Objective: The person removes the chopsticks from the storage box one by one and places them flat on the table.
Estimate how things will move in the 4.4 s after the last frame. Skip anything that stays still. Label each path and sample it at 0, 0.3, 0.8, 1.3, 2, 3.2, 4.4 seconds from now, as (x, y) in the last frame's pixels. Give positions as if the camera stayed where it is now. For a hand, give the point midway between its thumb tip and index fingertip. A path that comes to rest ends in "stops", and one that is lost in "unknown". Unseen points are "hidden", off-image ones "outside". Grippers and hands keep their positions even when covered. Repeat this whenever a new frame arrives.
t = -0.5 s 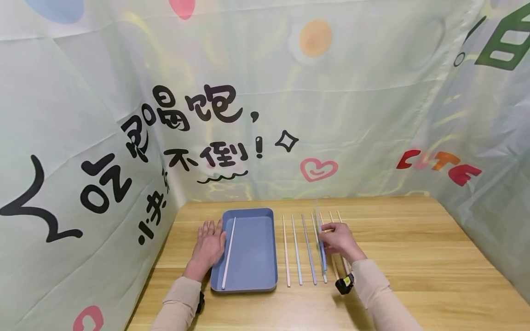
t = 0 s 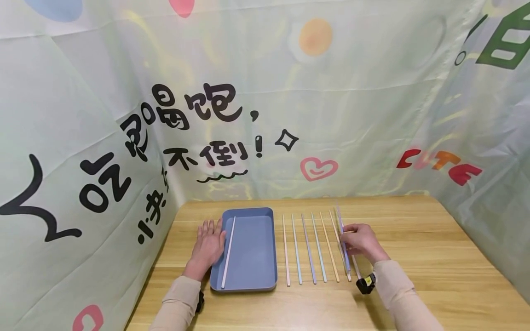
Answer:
blue chopstick: (343, 239) (353, 242) (358, 244) stops
right hand: (347, 236) (356, 240) (363, 245) (363, 247) (336, 232) (243, 248) (233, 257)

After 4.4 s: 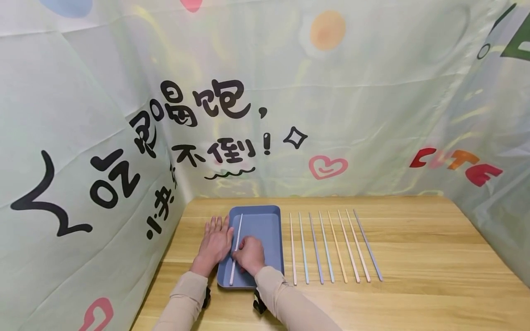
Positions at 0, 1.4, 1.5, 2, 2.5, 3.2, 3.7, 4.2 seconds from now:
pale pink chopstick: (237, 248) (256, 236) (262, 233) (289, 225) (322, 223) (371, 232) (378, 241) (379, 244)
right hand: (240, 255) (258, 240) (263, 236) (293, 228) (326, 227) (378, 235) (385, 243) (385, 245)

